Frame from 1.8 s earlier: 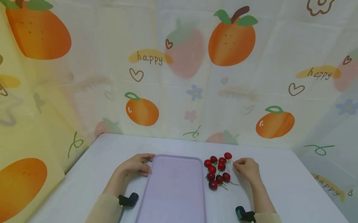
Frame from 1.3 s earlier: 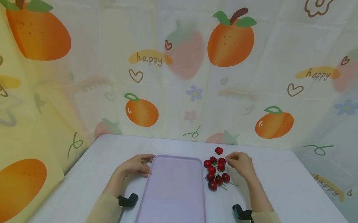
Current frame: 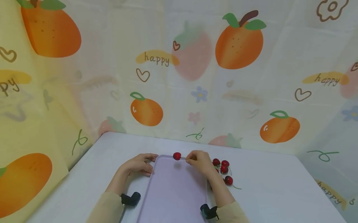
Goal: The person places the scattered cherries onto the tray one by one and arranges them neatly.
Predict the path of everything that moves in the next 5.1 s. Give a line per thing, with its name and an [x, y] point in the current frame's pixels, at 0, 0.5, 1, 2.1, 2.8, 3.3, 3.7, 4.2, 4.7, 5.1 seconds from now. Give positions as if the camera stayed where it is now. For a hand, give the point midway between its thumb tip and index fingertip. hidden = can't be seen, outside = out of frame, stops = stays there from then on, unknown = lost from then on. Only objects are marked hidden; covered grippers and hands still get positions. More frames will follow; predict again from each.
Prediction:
red cherry with stem: [177, 156] [165, 160] [162, 161] stops
right hand: [183, 160] [172, 162] [169, 162] [169, 163] [171, 155] [191, 146] [215, 148] [224, 156] [227, 161] [229, 164]

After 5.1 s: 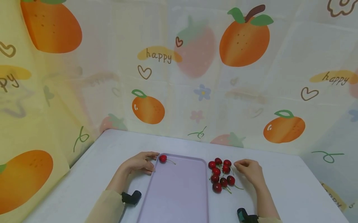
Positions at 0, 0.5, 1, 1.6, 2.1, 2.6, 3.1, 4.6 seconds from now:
red cherry with stem: [227, 164] [227, 164] [227, 164] [226, 163] [227, 162] [226, 159] [223, 154] [192, 146]
right hand: [232, 164] [230, 168] [229, 170] [231, 168] [232, 168] [230, 164] [227, 159] [198, 151]

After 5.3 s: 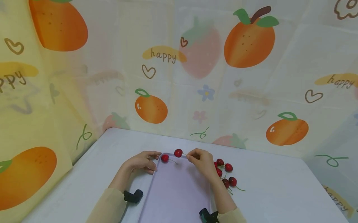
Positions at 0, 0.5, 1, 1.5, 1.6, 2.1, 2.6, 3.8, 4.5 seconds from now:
red cherry with stem: [178, 153] [168, 159] [163, 164] [162, 166] stops
right hand: [184, 156] [173, 160] [169, 164] [168, 166] [168, 167] [167, 168] [167, 168] [169, 165] [177, 157]

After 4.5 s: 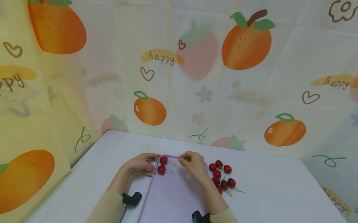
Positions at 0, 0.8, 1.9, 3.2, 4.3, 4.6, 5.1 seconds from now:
right hand: [175, 158] [208, 152] [241, 171] [236, 190] [236, 192] [236, 192] [236, 188]

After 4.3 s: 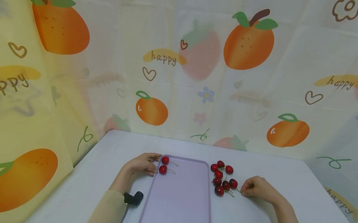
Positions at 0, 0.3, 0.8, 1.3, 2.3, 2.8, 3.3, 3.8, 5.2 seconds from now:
dark red cherry with stem: [233, 184] [233, 184] [234, 179] [236, 173] [223, 167] [211, 166] [196, 165] [183, 166] [161, 177]
right hand: [238, 193] [238, 193] [238, 188] [239, 183] [229, 175] [218, 174] [204, 173] [191, 173] [169, 180]

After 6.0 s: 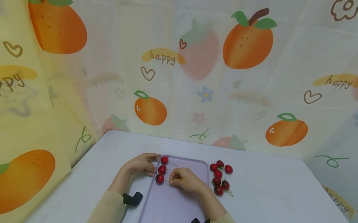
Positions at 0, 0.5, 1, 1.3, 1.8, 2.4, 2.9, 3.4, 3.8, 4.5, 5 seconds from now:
right hand: [167, 182] [167, 181] [167, 181] [167, 180] [170, 176] [181, 165] [202, 161] [219, 167] [225, 175] [228, 187] [227, 192]

